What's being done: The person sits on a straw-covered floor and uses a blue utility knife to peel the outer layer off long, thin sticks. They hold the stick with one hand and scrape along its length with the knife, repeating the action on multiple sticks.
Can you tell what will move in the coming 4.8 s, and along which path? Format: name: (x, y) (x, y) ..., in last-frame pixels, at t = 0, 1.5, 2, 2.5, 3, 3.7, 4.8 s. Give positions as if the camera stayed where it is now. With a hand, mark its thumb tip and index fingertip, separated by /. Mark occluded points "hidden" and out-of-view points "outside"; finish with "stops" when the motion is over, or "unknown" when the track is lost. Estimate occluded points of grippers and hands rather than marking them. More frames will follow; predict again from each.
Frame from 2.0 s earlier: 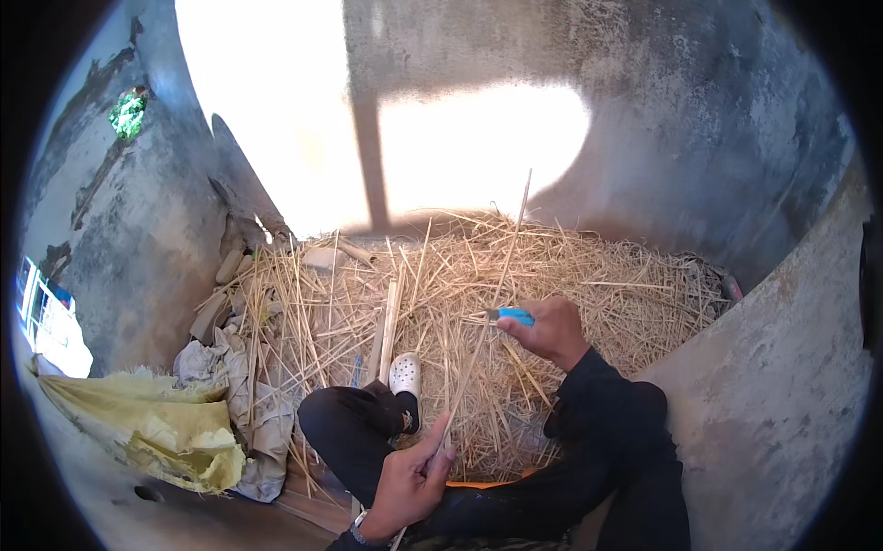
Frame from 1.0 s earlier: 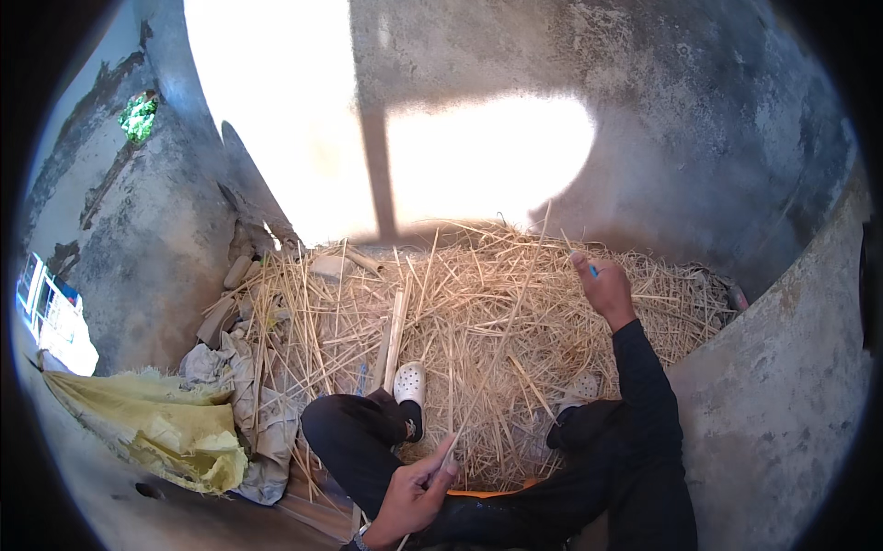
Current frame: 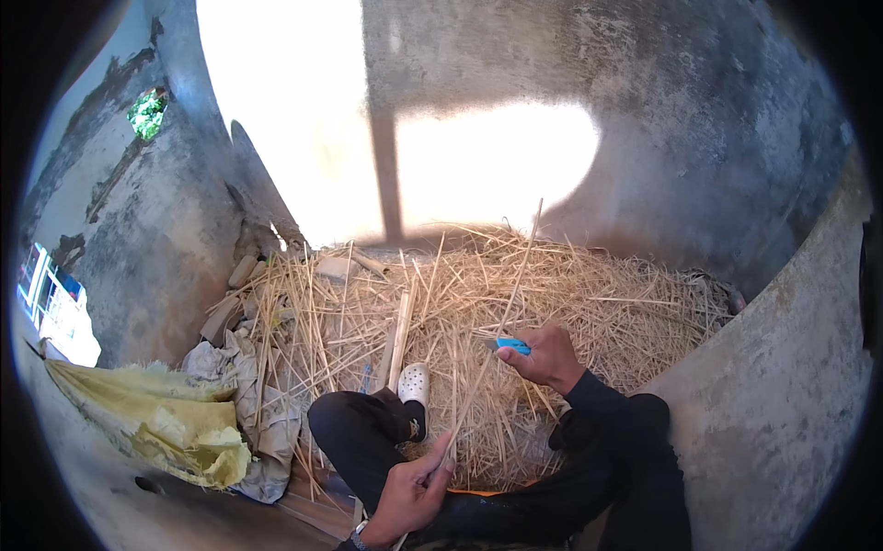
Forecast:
blue utility knife: (510, 344) (647, 258) (515, 330) (496, 372) (525, 308) (586, 265) (495, 377)
long thin bamboo stick: (487, 361) (511, 360) (485, 350) (491, 347) (488, 354) (536, 351) (480, 350)
left hand: (449, 466)/(448, 435) (464, 473)/(465, 446) (453, 440)/(456, 414) (458, 444)/(459, 416) (456, 464)/(454, 433) (475, 487)/(483, 470) (454, 436)/(451, 410)
right hand: (503, 342)/(531, 347) (635, 240)/(645, 277) (499, 342)/(530, 341) (485, 382)/(515, 374) (511, 311)/(536, 323) (572, 254)/(592, 280) (482, 394)/(520, 379)

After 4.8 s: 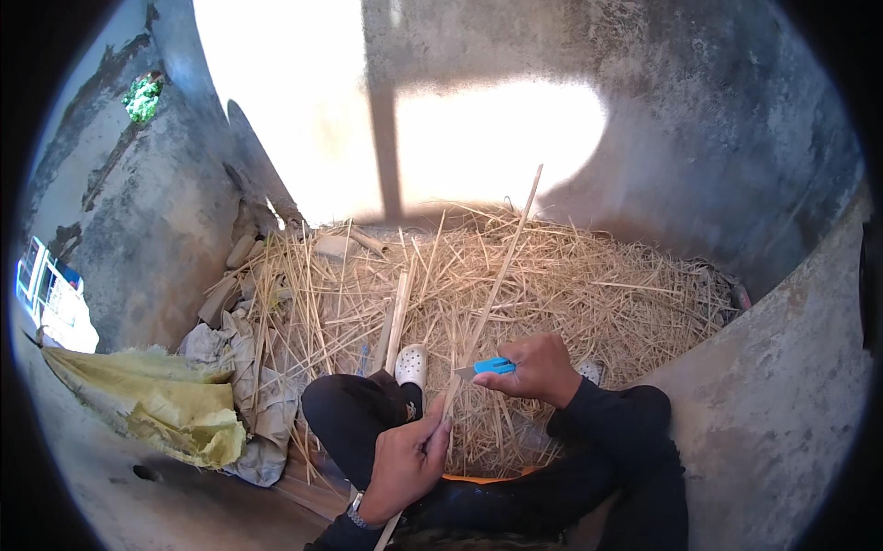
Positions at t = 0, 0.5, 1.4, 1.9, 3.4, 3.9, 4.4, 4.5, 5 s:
blue utility knife: (491, 366) (509, 336) (531, 292) (540, 294) (525, 309) (489, 380) (498, 341) (480, 394) (516, 317)
left hand: (446, 428)/(444, 400) (448, 433)/(447, 404) (441, 459)/(444, 432) (426, 425)/(453, 418) (440, 439)/(464, 436) (433, 427)/(460, 432) (429, 432)/(450, 442) (432, 429)/(453, 439) (433, 437)/(459, 447)
right hand: (477, 384)/(517, 369) (491, 350)/(528, 344) (519, 295)/(544, 311) (524, 296)/(551, 317) (509, 319)/(540, 324) (471, 398)/(516, 383) (475, 370)/(516, 361) (469, 403)/(515, 383) (497, 333)/(536, 329)

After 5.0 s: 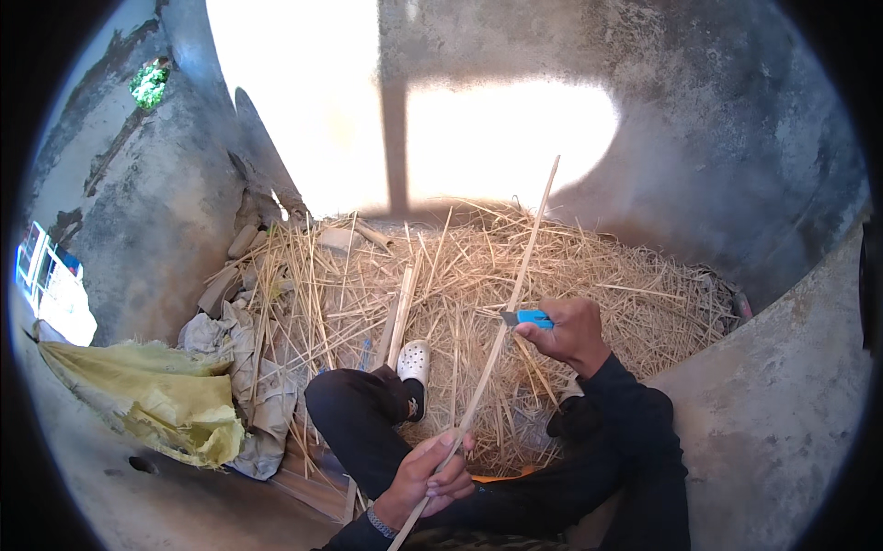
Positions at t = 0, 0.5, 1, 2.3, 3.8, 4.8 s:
blue utility knife: (531, 318) (514, 359) (564, 265) (504, 367) (513, 353) (515, 354)
long thin bamboo stick: (499, 339) (501, 340) (513, 339) (498, 333) (503, 331) (481, 335)
left hand: (445, 437)/(471, 447) (447, 433)/(471, 445) (449, 451)/(472, 467) (455, 424)/(471, 437) (452, 440)/(467, 451) (444, 427)/(461, 430)
right hand: (513, 334)/(550, 331) (497, 376)/(537, 360) (552, 269)/(580, 280) (488, 381)/(530, 366) (509, 345)/(530, 344) (499, 372)/(537, 361)

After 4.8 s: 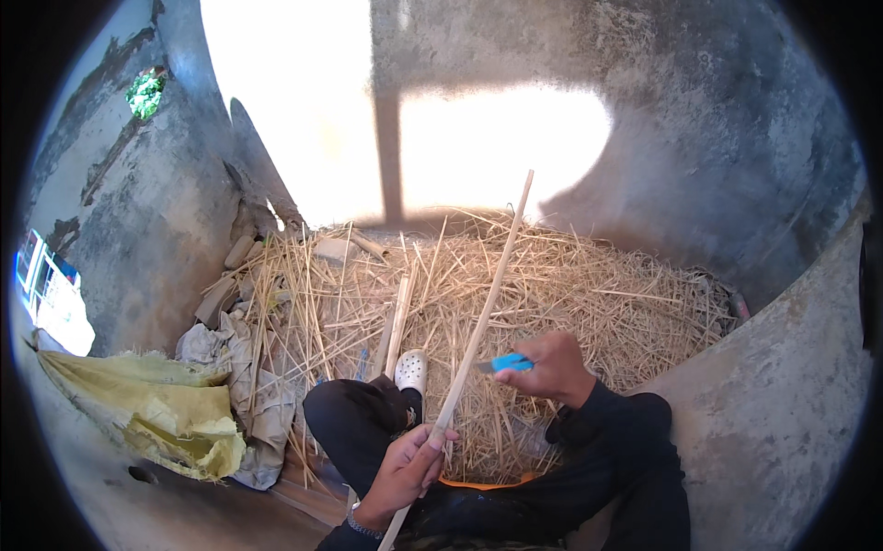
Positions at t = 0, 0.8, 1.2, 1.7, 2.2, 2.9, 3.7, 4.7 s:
blue utility knife: (508, 362) (543, 287) (542, 289) (614, 239) (606, 239) (600, 238) (514, 347) (526, 327)
long thin bamboo stick: (473, 344) (496, 356) (493, 351) (549, 354) (464, 345) (535, 354) (494, 330) (503, 337)
left hand: (439, 437)/(457, 439) (449, 454)/(469, 458) (445, 459)/(465, 461) (473, 480)/(489, 485) (425, 453)/(442, 453) (462, 489)/(474, 493) (459, 425)/(464, 399) (466, 440)/(471, 411)
right hand: (492, 380)/(530, 368) (521, 307)/(548, 321) (527, 294)/(551, 306) (597, 238)/(612, 255) (596, 230)/(601, 258) (587, 235)/(602, 254) (496, 367)/(532, 358) (507, 342)/(542, 343)

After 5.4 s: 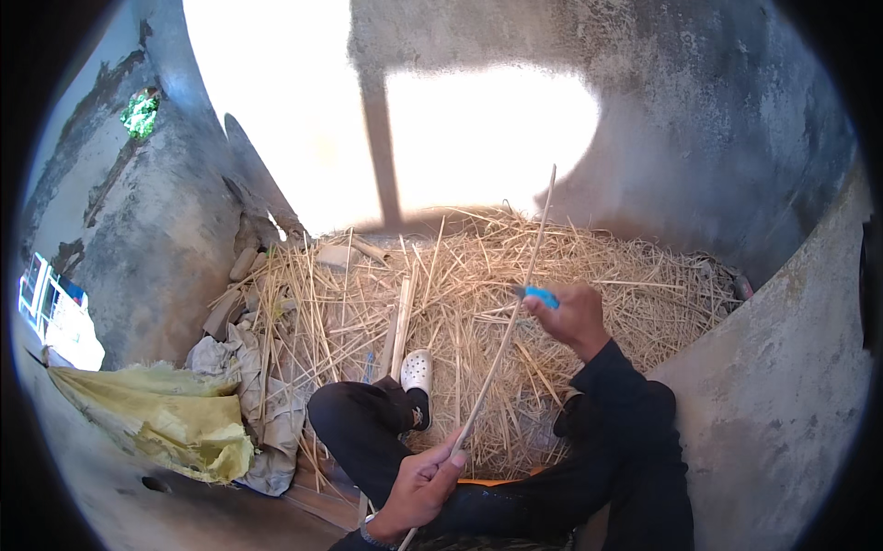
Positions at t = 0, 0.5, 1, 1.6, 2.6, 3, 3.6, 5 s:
blue utility knife: (538, 295) (641, 234) (490, 362) (527, 299) (514, 319) (520, 316) (598, 240) (581, 244)
long thin bamboo stick: (505, 343) (591, 370) (478, 325) (493, 331) (488, 339) (490, 344) (532, 354) (521, 350)
left hand: (463, 458)/(467, 427) (490, 492)/(501, 471) (449, 411)/(453, 385) (464, 430)/(464, 400) (460, 440)/(459, 407) (459, 454)/(457, 420) (464, 487)/(468, 457) (460, 478)/(462, 443)
right hand: (523, 302)/(554, 313) (628, 223)/(637, 253) (481, 368)/(519, 361) (502, 323)/(541, 325) (500, 329)/(534, 330) (507, 324)/(539, 329) (585, 237)/(609, 262) (569, 244)/(596, 263)

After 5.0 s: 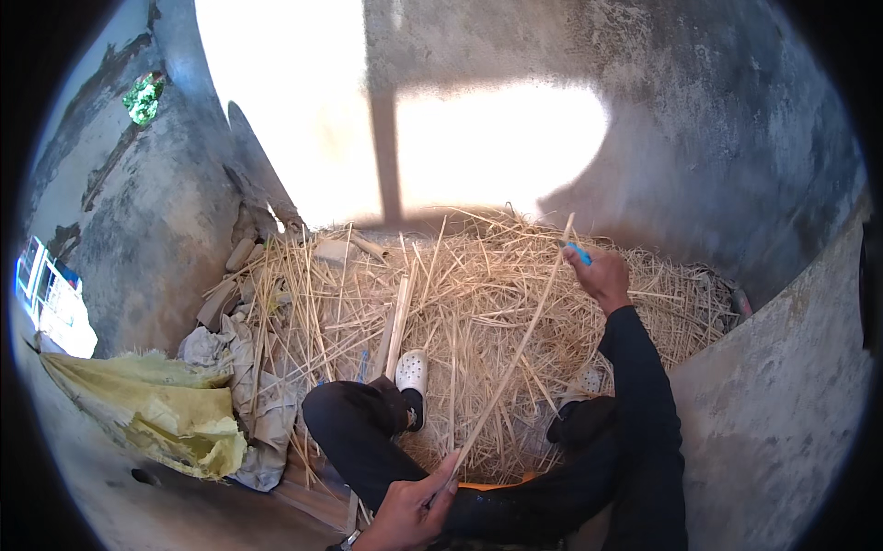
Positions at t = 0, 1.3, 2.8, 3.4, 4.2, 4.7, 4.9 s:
blue utility knife: (578, 252) (519, 316) (592, 250) (625, 244) (515, 330) (513, 338) (565, 269)
long thin bamboo stick: (517, 358) (485, 347) (537, 356) (506, 353) (485, 342) (496, 343) (510, 353)
left hand: (455, 486)/(457, 451) (452, 446)/(457, 418) (474, 481)/(480, 452) (452, 470)/(463, 450) (448, 432)/(467, 416) (454, 438)/(470, 424) (463, 459)/(481, 442)
right hand: (567, 252)/(593, 272) (500, 335)/(537, 339) (579, 246)/(598, 269) (614, 227)/(618, 257) (498, 347)/(535, 344) (498, 352)/(538, 347) (554, 265)/(578, 287)

